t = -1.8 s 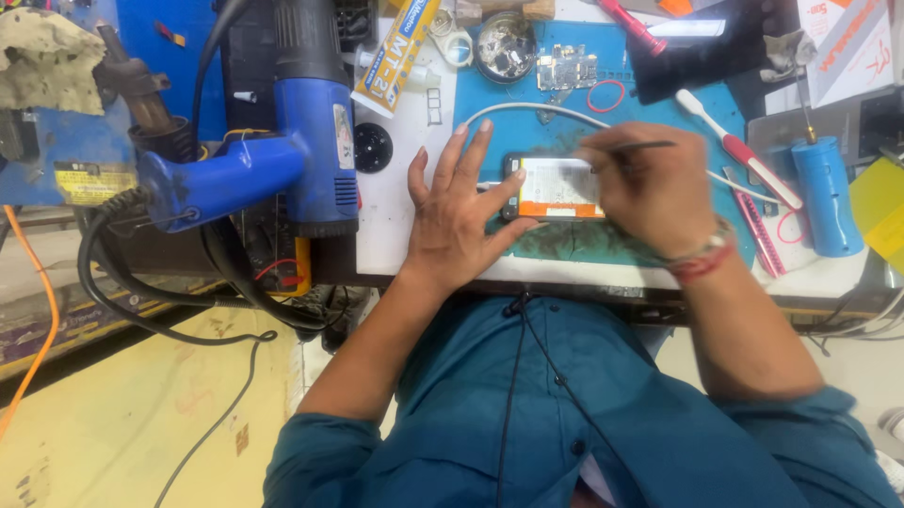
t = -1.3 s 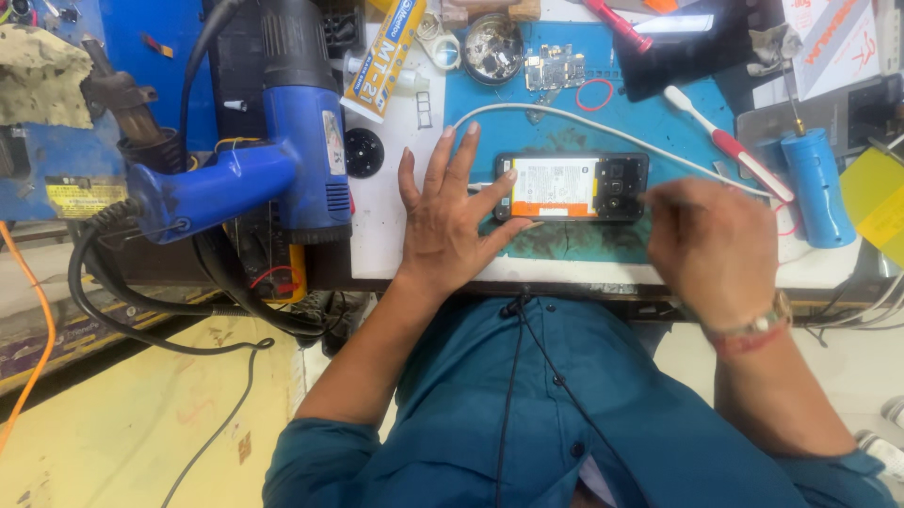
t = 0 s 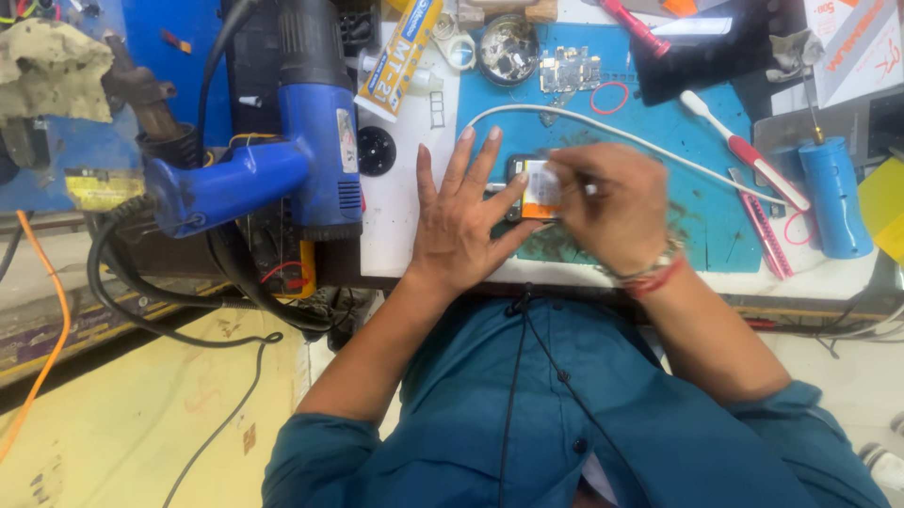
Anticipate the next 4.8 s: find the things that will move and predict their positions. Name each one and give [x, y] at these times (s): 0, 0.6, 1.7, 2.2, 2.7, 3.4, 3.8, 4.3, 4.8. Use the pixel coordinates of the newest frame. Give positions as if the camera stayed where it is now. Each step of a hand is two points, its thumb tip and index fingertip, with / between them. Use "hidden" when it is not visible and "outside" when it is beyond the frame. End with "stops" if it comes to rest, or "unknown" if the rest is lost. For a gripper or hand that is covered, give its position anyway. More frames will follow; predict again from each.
red and white toothbrush: [744, 150] [744, 150] [747, 152] [814, 173] [761, 197] [720, 238] [721, 225] [739, 273] [750, 177]
metal tweezers: [579, 167] [713, 176] hidden hidden [809, 217] stops
left hand: [537, 227]/[526, 178] [539, 229]/[521, 182] [585, 249]/[585, 222] [582, 234]/[585, 204] stops
right hand: [556, 162]/[556, 154] [677, 179]/[683, 189] [733, 157]/[741, 141] [789, 164]/[796, 143] [733, 182]/[722, 164] [681, 214]/[674, 193] [681, 192]/[675, 179] [695, 240]/[698, 221] [693, 163]/[686, 165]

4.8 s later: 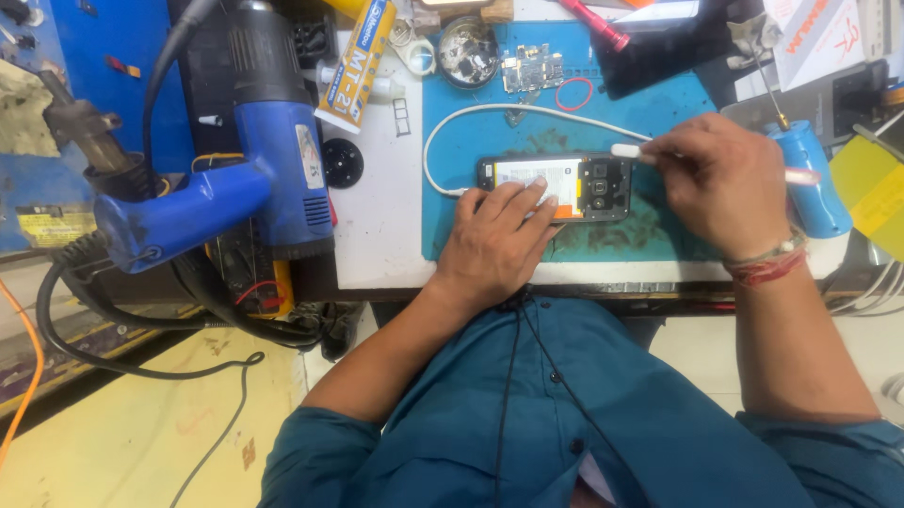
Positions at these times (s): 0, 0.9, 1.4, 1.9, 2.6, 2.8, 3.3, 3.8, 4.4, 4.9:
red and white toothbrush: [715, 164] [666, 146] [555, 157] [562, 154] [561, 145] [586, 139] [572, 152] [567, 150] [724, 204] [562, 183]
left hand: [551, 233]/[551, 201] [548, 232]/[546, 194] [551, 229]/[547, 212] [551, 227]/[545, 212] [547, 230]/[546, 206] [547, 229]/[544, 198] [550, 229]/[546, 210] [553, 233]/[551, 212] [551, 235]/[549, 201] [503, 232]/[447, 156]
right hand: [659, 153]/[653, 155] [596, 146]/[597, 149] [508, 183]/[493, 179] [518, 172]/[508, 168] [514, 165]/[503, 163] [530, 163]/[525, 158] [520, 165]/[514, 161] [518, 170]/[511, 166] [678, 171]/[684, 171] [516, 189]/[499, 170]

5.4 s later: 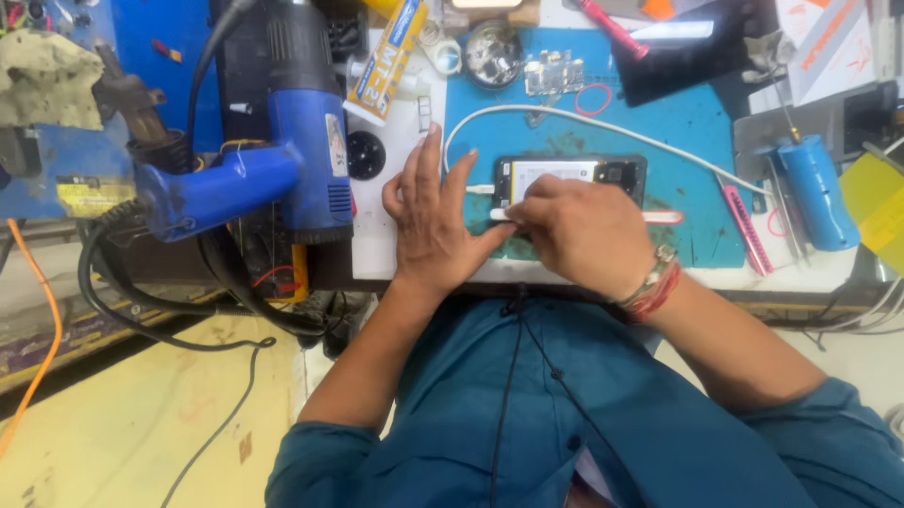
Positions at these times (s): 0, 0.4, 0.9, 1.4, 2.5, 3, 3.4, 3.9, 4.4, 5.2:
opened smartphone with exposed battery: [569, 185] [569, 185] [569, 185] [569, 185] [569, 185] [569, 185] [569, 185] [568, 200] [697, 244] [523, 179]
red and white toothbrush: [586, 216] [581, 197] [652, 219] [661, 230] [721, 244] [709, 176] [771, 174] [764, 180] stops
white charging cable: [568, 114] [568, 114] [568, 114] [568, 114] [568, 114] [568, 114] [568, 114] [568, 114] [638, 153] [719, 219]
left hand: [512, 235]/[471, 154] [515, 231]/[485, 157] [509, 242]/[497, 171] [500, 210]/[492, 171] [539, 235]/[535, 207] [540, 229]/[540, 204] [558, 234]/[550, 155] [565, 235]/[550, 161] [673, 260]/[671, 241] [515, 200]/[535, 201]
right hand: [524, 222]/[511, 211] [526, 202]/[511, 189] [596, 235]/[573, 219] [604, 242]/[590, 221] [674, 225]/[668, 209] [672, 160]/[667, 149] [736, 174]/[750, 154] [666, 219]/[686, 206] [769, 299]/[729, 201] [753, 232]/[767, 225]

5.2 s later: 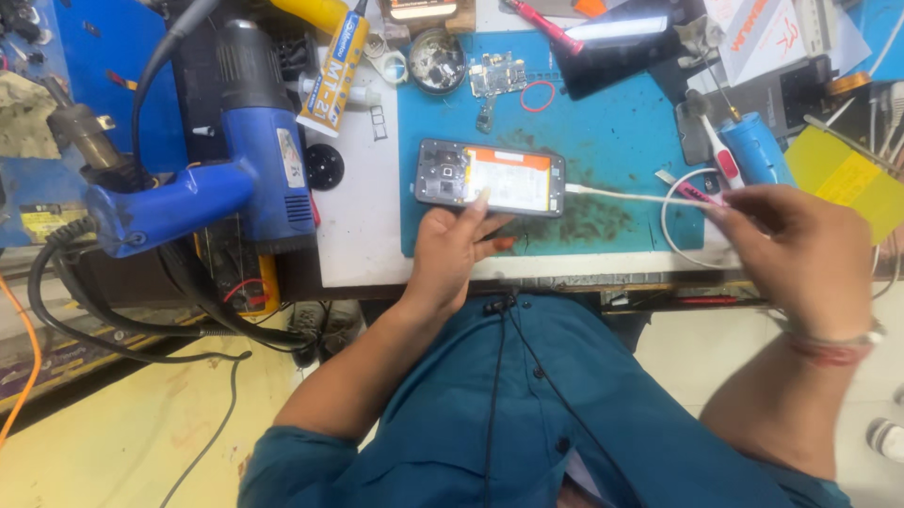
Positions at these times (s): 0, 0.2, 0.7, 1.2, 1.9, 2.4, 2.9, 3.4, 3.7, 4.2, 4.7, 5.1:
yellow and blue MT-21 glue tube: [335, 75] [335, 75] [335, 75] [335, 75] [323, 42] [533, 247] [530, 266] [510, 157] [479, 147] [497, 142] [579, 142] [643, 152]
white charging cable: [692, 203] [665, 192] [676, 182] stops
left hand: [480, 200]/[502, 199] [480, 221]/[496, 221] [549, 262]/[532, 186] [569, 253]/[543, 158] [348, 80]/[295, 24] [474, 253]/[480, 200] [385, 204]/[406, 203] [516, 245]/[495, 235] [524, 248]/[500, 242] [528, 249]/[503, 243] [533, 250]/[502, 248] [535, 253]/[503, 249]
right hand: [717, 211]/[731, 204] [671, 187]/[694, 174] [579, 213]/[589, 203] [570, 227]/[580, 219] [577, 248]/[585, 237] [564, 251]/[544, 241] [554, 283]/[556, 267] [512, 170]/[517, 140] [474, 155]/[477, 130] [492, 143]/[499, 125] [575, 139]/[583, 125] [641, 149]/[653, 140]

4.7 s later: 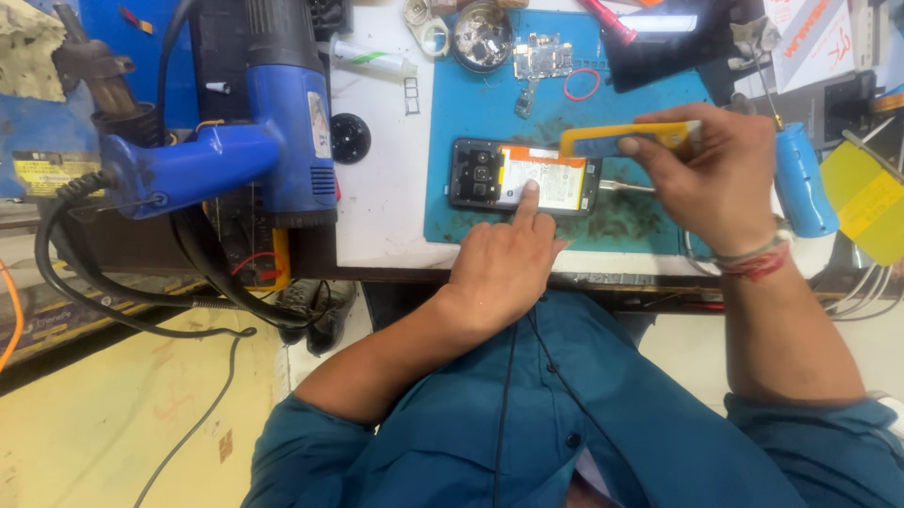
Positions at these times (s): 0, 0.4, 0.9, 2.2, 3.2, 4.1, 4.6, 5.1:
yellow and blue MT-21 glue tube: [629, 141] [689, 159] [684, 206] [466, 186] [458, 271] [611, 284] [636, 274] [641, 215]
left hand: [562, 248]/[530, 243] [563, 250]/[531, 244] [565, 248]/[532, 244] [444, 227]/[421, 221] [405, 216]/[387, 224] [413, 211]/[399, 219] stops
right hand: [628, 138]/[637, 125] [690, 156]/[702, 148] [684, 205]/[696, 193] [488, 220]/[465, 185] [475, 314]/[446, 274] [633, 326]/[613, 283] [638, 287]/[642, 270] [640, 226]/[654, 212]

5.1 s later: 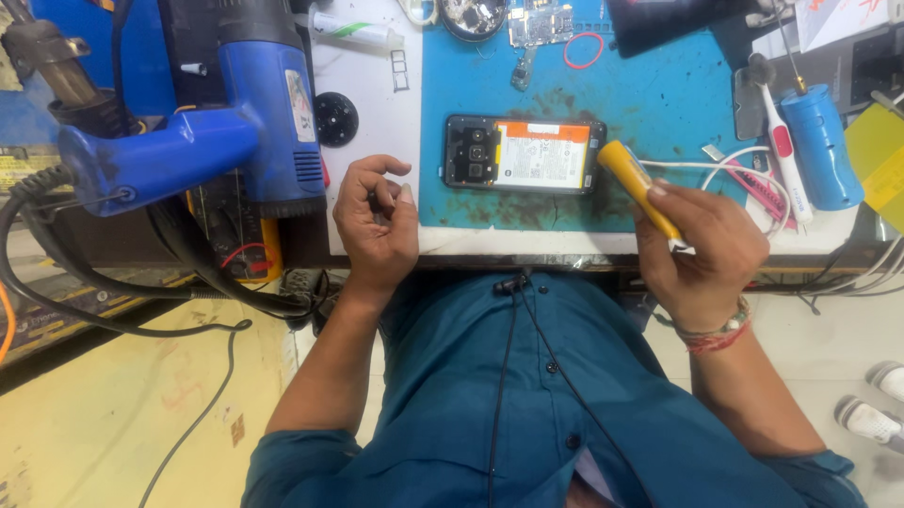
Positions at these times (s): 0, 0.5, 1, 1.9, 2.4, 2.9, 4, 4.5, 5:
yellow and blue MT-21 glue tube: [644, 195] [654, 243] [544, 166] [522, 199] [549, 198] [558, 179] [531, 150] [625, 106] [614, 185]
left hand: [406, 193]/[389, 200] [371, 192]/[384, 198] [377, 195]/[400, 194] [383, 196]/[398, 206] [385, 195]/[398, 205] [388, 196]/[399, 206] [385, 196]/[399, 206] [369, 151]/[406, 148] [543, 85]/[573, 70]
right hand: [642, 207]/[658, 192] [654, 242]/[673, 235] [547, 172]/[560, 151] [524, 202]/[530, 186] [551, 199]/[562, 183] [559, 181]/[572, 167] [532, 153]/[544, 135] [653, 138]/[632, 103] [632, 198]/[626, 170]

